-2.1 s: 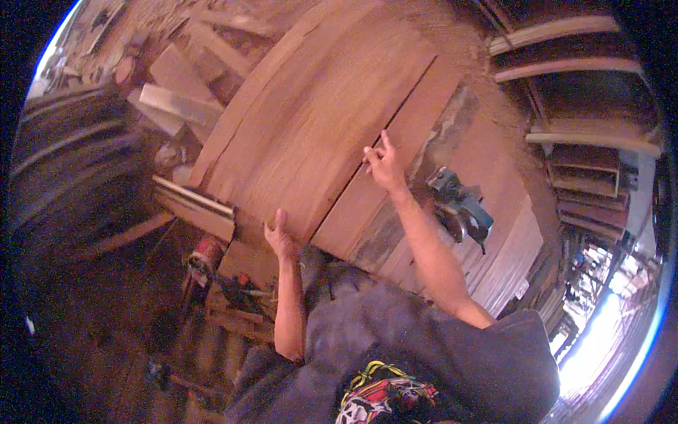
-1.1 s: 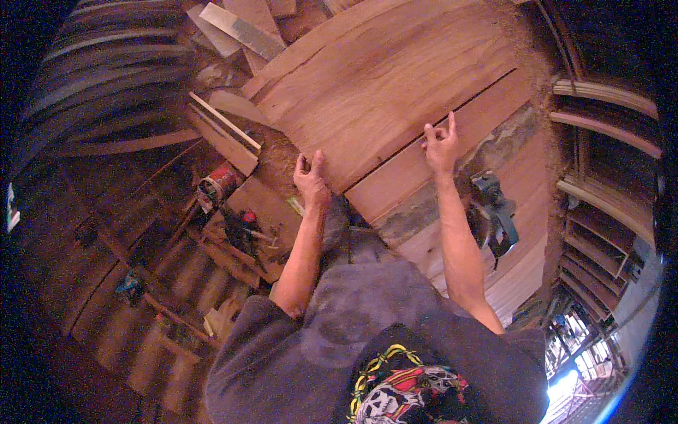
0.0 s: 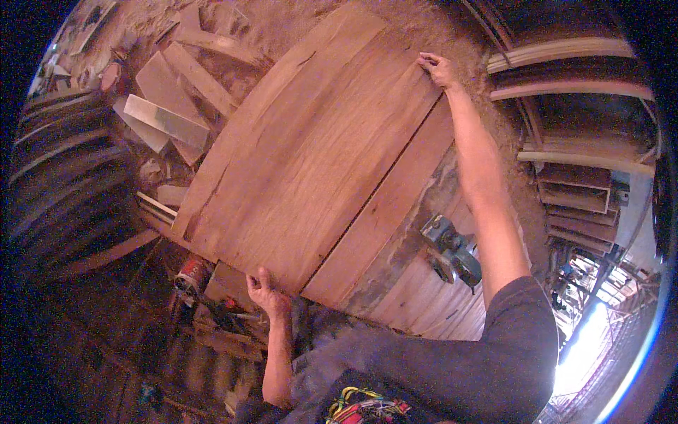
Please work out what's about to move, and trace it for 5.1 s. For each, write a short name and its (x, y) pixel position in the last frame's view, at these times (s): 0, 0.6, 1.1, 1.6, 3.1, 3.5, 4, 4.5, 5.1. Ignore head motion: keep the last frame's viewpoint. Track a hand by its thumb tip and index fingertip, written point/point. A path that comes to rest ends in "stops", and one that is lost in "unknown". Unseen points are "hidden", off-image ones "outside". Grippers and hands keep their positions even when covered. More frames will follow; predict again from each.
light brown wooden plank: (344, 172) (362, 172) (362, 179) (364, 172) (360, 191) (345, 220) (327, 239) (353, 326) (477, 417)
left hand: (263, 268)/(257, 266) (273, 264)/(265, 261) (293, 276)/(270, 275) (277, 271)/(262, 269) (292, 318)/(278, 318) (328, 350)/(316, 343) (346, 358)/(336, 350) (382, 374)/(366, 364) (474, 417)/(470, 416)
right hand: (414, 61)/(416, 55) (432, 56)/(432, 50) (428, 48)/(430, 44) (439, 58)/(440, 53) (446, 46)/(452, 34) (355, 28)/(357, 21) (366, 184)/(366, 143) (371, 370)/(380, 362) (456, 405)/(477, 396)

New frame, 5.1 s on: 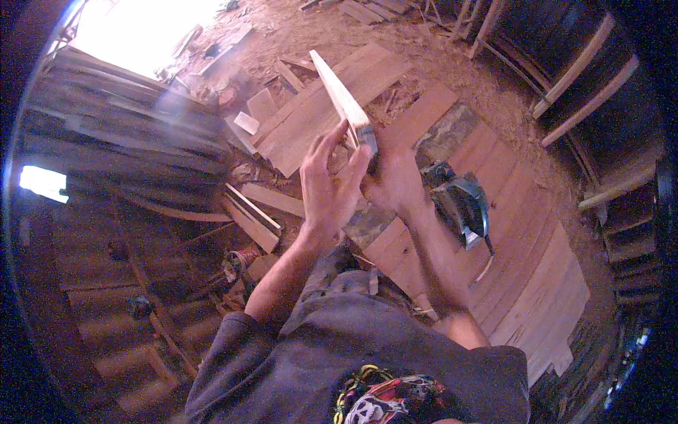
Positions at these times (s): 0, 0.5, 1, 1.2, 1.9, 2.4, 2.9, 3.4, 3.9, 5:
light brown wooden plank: (344, 104) (349, 79) (359, 91) (357, 121) (366, 112) (361, 111) (357, 112) (360, 111) (361, 111) (369, 115)
teal electric hand planer: (460, 205) (460, 205) (460, 205) (460, 205) (457, 189) (470, 204) (437, 202) (435, 192) (433, 188) (399, 126)
white power cord: (483, 271) (483, 271) (483, 271) (483, 271) (483, 271) (458, 252) (429, 242) (429, 230) (429, 229) (393, 149)
left hand: (366, 151)/(347, 124) (371, 108)/(349, 93) (356, 92)/(342, 85) (378, 125)/(365, 118) (385, 114)/(362, 106) (354, 91)/(347, 76) (349, 90)/(338, 73) (351, 89)/(341, 72) (353, 90)/(343, 74) (429, 260)/(434, 262)
right hand: (358, 165)/(365, 122) (363, 123)/(366, 98) (379, 135)/(386, 109) (404, 193)/(407, 173) (482, 186)/(472, 198) (503, 204)/(489, 212) (463, 197)/(451, 207) (462, 182)/(450, 196) (460, 177)/(448, 195) (411, 97)/(406, 119)

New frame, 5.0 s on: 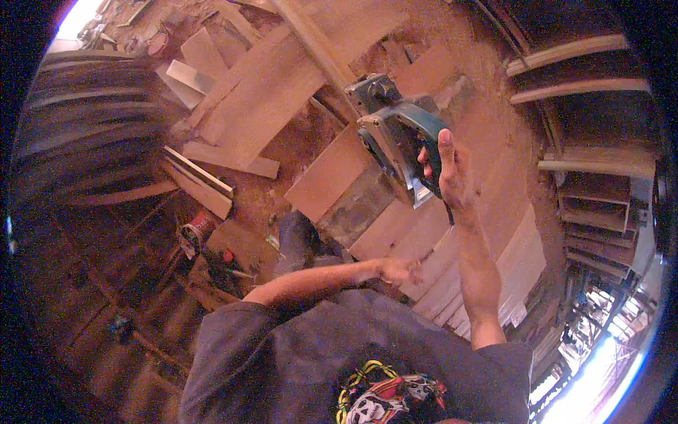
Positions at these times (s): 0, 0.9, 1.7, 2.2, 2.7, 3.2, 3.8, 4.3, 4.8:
teal electric hand planer: (398, 136) outside (403, 204) (453, 299) (456, 273) (449, 238) (449, 223) (423, 174) (332, 123)
white power cord: (426, 257) (318, 157) (359, 290) (391, 324) (388, 313) (384, 297) (382, 291) (370, 276) (331, 253)
left hand: (418, 289)/(421, 283) (303, 241)/(304, 234) (293, 266)/(298, 262) (339, 295)/(344, 291) (323, 292)/(325, 287) (319, 276)/(323, 270) (316, 271)/(319, 268) (302, 258)/(306, 253) (262, 246)/(269, 242)
right hand: (444, 132)/(423, 150) outside (455, 207)/(432, 212) (477, 318)/(464, 313) (480, 282)/(461, 280) (480, 249)/(458, 253) (481, 236)/(458, 242) (464, 182)/(441, 197) (391, 121)/(378, 144)

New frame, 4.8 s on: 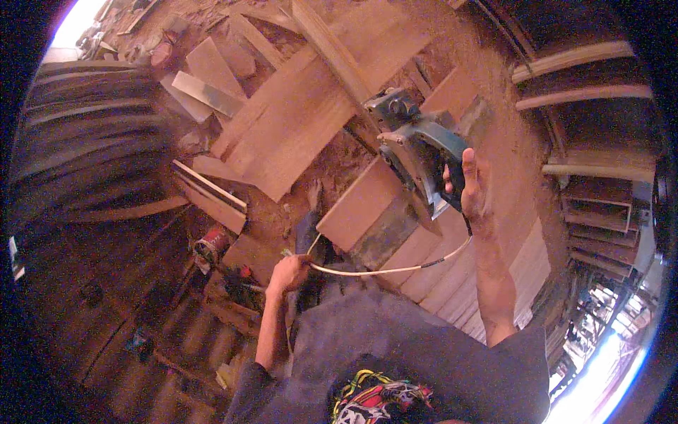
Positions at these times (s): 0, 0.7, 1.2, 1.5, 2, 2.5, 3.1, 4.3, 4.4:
light brown wooden plank: (363, 98) (363, 98) (363, 98) (363, 98) (363, 98) (394, 127) (405, 119) (451, 176) (460, 192)
teal electric hand planer: (420, 151) (370, 38) outside outside (529, 258) (509, 303) (510, 249) (494, 231) (494, 231)
white power cord: (383, 271) (385, 215) (357, 152) (363, 187) (429, 301) (476, 332) (479, 324) hidden hidden
left hand: (306, 265)/(311, 261) (298, 240)/(305, 237) (309, 228)/(311, 223) (307, 255)/(307, 254) (377, 213)/(378, 190) (405, 117)/(416, 104) (447, 134)/(415, 122) (475, 196)/(478, 167) (481, 205)/(498, 185)
right hand: (468, 148)/(448, 168) outside/(399, 32) outside outside (563, 277)/(547, 273) (531, 308)/(519, 311) (533, 256)/(521, 258) (542, 243)/(522, 234) (551, 243)/(521, 239)

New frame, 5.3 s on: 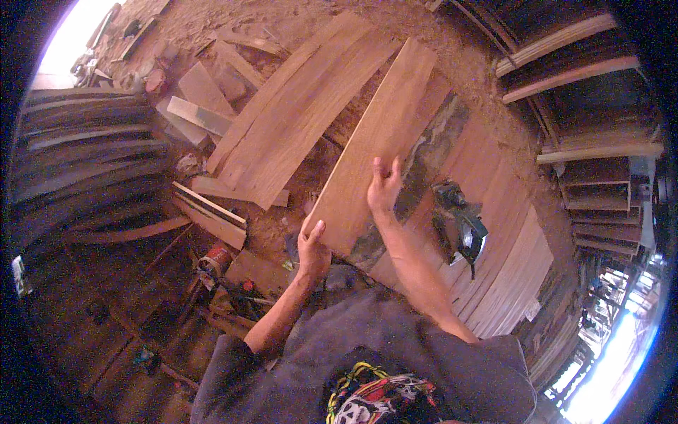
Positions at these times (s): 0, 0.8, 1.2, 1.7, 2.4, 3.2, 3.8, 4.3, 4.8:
light brown wooden plank: (371, 143) (351, 135) (350, 134) (342, 138) (341, 136) (337, 139) (344, 137) (337, 138) (337, 138)
reddish wooden plank: (408, 138) (408, 138) (408, 138) (408, 138) (408, 138) (408, 138) (408, 138) (366, 159) (380, 155)
left hand: (318, 222)/(322, 207) (287, 200)/(293, 196) (281, 199)/(288, 193) (272, 198)/(274, 195) (272, 196)/(272, 196) (271, 200)/(269, 198) (272, 198)/(271, 199) (305, 230)/(313, 225) (320, 225)/(327, 220)
right hand: (377, 160)/(392, 154) (344, 165)/(360, 154) (345, 161)/(363, 143) (340, 155)/(360, 145) (345, 157)/(361, 146) (344, 159)/(358, 148) (346, 158)/(361, 147) (370, 181)/(385, 167) (373, 196)/(391, 178)

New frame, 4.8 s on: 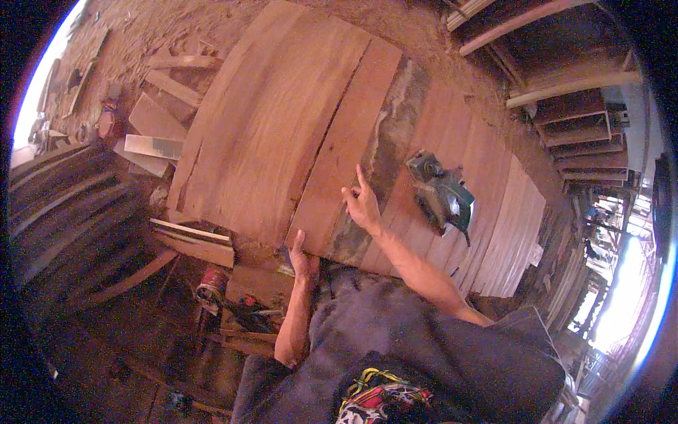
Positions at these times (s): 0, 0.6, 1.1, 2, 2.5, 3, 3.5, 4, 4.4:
reddish wooden plank: (341, 146) (333, 154) (333, 152) (329, 153) (330, 153) (334, 162) (327, 166) (334, 167) (342, 167)
teal electric hand planer: (440, 194) (440, 194) (440, 194) (440, 194) (440, 194) (440, 194) (440, 194) (438, 199) (449, 210)
left hand: (297, 232)/(304, 224) (294, 232)/(294, 223) (284, 227)/(279, 223) (297, 230)/(292, 222) (296, 233)/(290, 225) (288, 232)/(287, 229) (288, 232)/(285, 227) (299, 234)/(292, 230) (301, 234)/(297, 228)
right hand: (344, 190)/(360, 165) (342, 182)/(357, 159) (341, 178)/(356, 153) (346, 185)/(356, 160) (346, 186)/(356, 160) (345, 191)/(356, 168) (361, 193)/(368, 170) (467, 192)/(458, 201) (477, 204)/(471, 213)

